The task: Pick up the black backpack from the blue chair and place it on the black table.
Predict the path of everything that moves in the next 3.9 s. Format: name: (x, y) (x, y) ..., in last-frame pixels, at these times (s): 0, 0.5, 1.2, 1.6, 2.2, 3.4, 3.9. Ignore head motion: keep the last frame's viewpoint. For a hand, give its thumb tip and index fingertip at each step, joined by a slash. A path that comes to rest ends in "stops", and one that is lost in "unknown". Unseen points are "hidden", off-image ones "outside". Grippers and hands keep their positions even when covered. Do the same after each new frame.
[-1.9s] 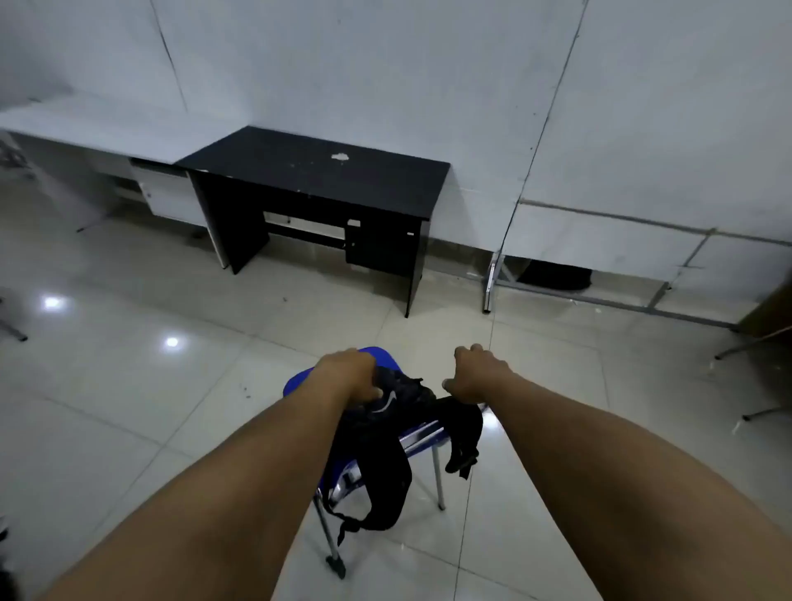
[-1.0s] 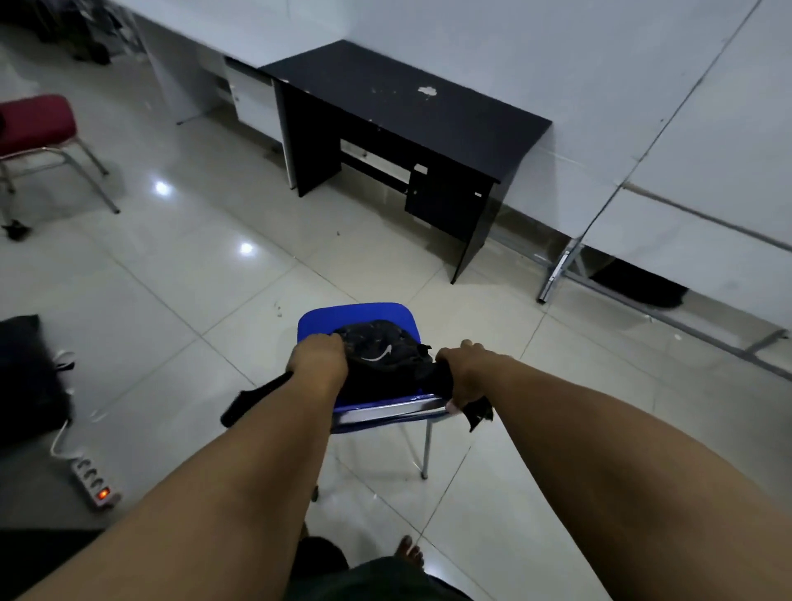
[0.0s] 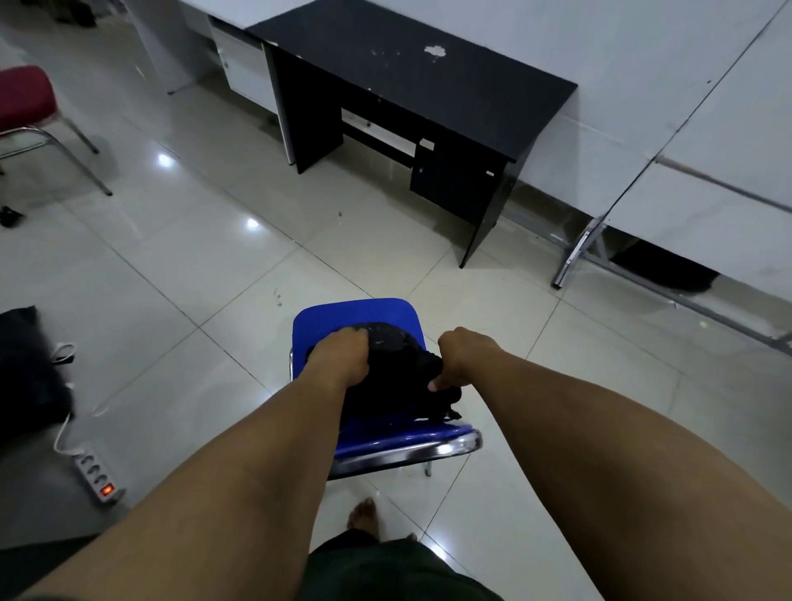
black backpack with white swoosh logo: (390, 374) (446, 350) (608, 284) (635, 231) (624, 112) outside outside
left hand: (359, 358)/(360, 345) (436, 274)/(435, 278) (596, 180)/(585, 185) (577, 201)/(575, 151) (606, 48)/(598, 39) outside outside
right hand: (429, 388)/(446, 354) (414, 334)/(417, 324) (593, 220)/(589, 224) (664, 187)/(646, 171) (671, 59)/(668, 48) outside outside

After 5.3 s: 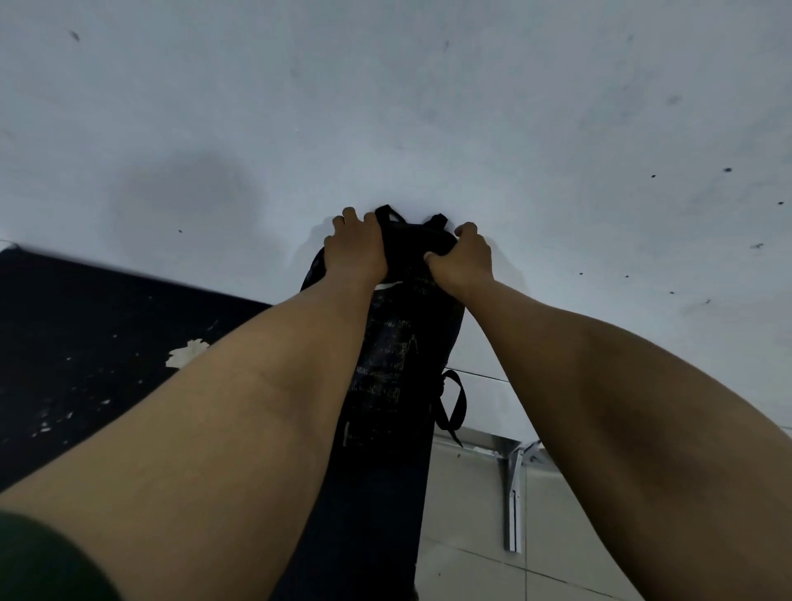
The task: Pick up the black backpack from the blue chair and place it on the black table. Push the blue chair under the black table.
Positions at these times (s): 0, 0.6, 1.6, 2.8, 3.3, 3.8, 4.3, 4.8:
black backpack with white swoosh logo: (396, 337) (393, 338) (368, 330) stops
left hand: (370, 262)/(364, 227) (399, 321)/(387, 312) outside unknown
right hand: (428, 253)/(455, 233) (437, 333)/(453, 319) outside unknown

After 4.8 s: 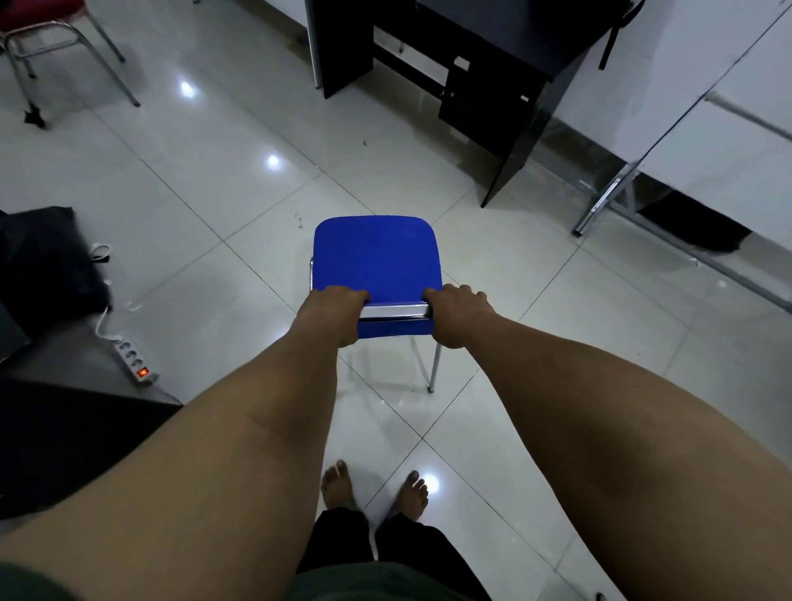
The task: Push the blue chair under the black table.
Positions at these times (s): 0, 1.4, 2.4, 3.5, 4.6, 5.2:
blue chair with chrome frame: (380, 291) (380, 231) (341, 133) (263, 83) (195, 40) (173, 13)
left hand: (349, 330)/(365, 303) (367, 267)/(377, 250) (335, 166)/(337, 149) (244, 105)/(256, 93) (157, 57)/(177, 49) (127, 18)/(152, 12)
right hand: (439, 326)/(429, 303) (450, 253)/(430, 242) (396, 148)/(382, 141) (317, 102)/(303, 95) (220, 70)/(216, 61) (177, 37)/(175, 32)

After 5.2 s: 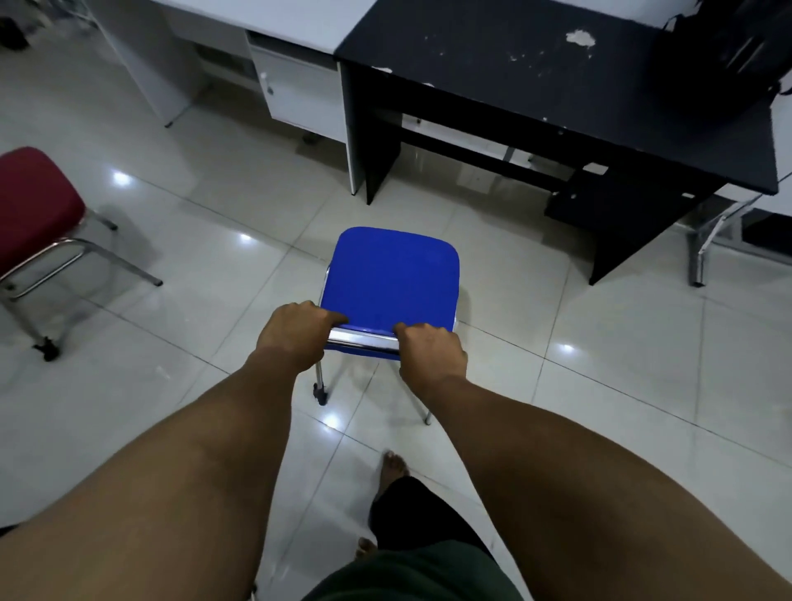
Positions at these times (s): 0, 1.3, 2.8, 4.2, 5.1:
blue chair with chrome frame: (385, 306) (357, 268) (408, 201) (447, 143) (447, 137)
left hand: (323, 337)/(348, 311) (284, 278)/(303, 266) (359, 177)/(377, 168) (419, 94)/(433, 89) (422, 76)/(435, 73)
right hand: (416, 349)/(402, 336) (371, 300)/(362, 277) (426, 211)/(418, 195) (475, 115)/(469, 105) (477, 97)/(470, 85)

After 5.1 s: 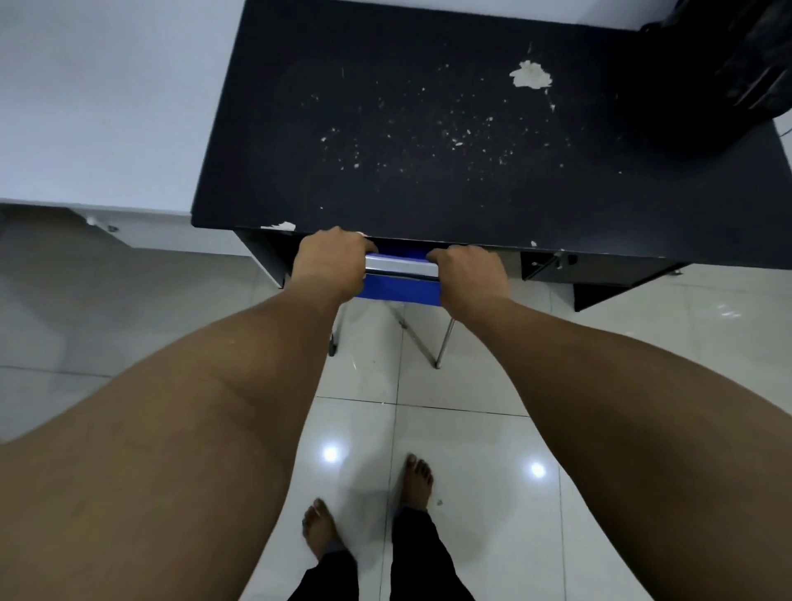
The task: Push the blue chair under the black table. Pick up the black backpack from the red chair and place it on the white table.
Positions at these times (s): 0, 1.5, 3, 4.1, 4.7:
left hand: (355, 271)/(371, 251) (242, 438)/(238, 417) outside outside outside
right hand: (450, 284)/(432, 262) (313, 465)/(312, 465) outside outside outside

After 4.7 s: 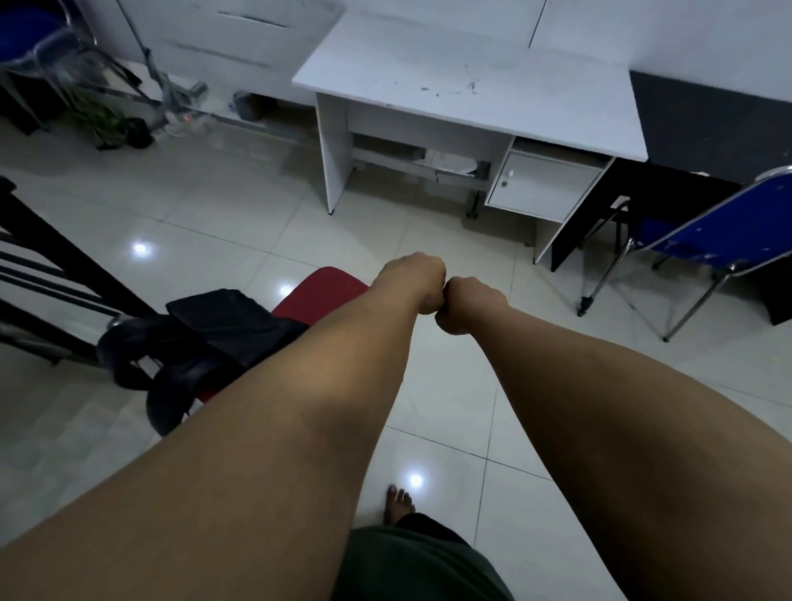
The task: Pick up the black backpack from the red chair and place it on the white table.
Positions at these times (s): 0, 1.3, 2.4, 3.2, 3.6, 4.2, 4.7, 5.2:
black backpack with gray panels: (223, 341) (297, 346) (330, 355) (338, 362) (354, 368) (421, 332) (474, 352) (505, 334)
left hand: (426, 296)/(434, 288) (213, 355)/(227, 336) (223, 300)/(215, 285) (244, 278)/(258, 272) (278, 286)/(284, 280) (391, 275)/(382, 269) (501, 247)/(483, 265) (507, 256)/(515, 238)
right hand: (449, 311)/(447, 306) (235, 390)/(246, 395) (270, 331)/(291, 327) (294, 321)/(316, 324) (311, 333)/(317, 337) (339, 293)/(351, 294) (508, 290)/(505, 294) (596, 281)/(575, 272)

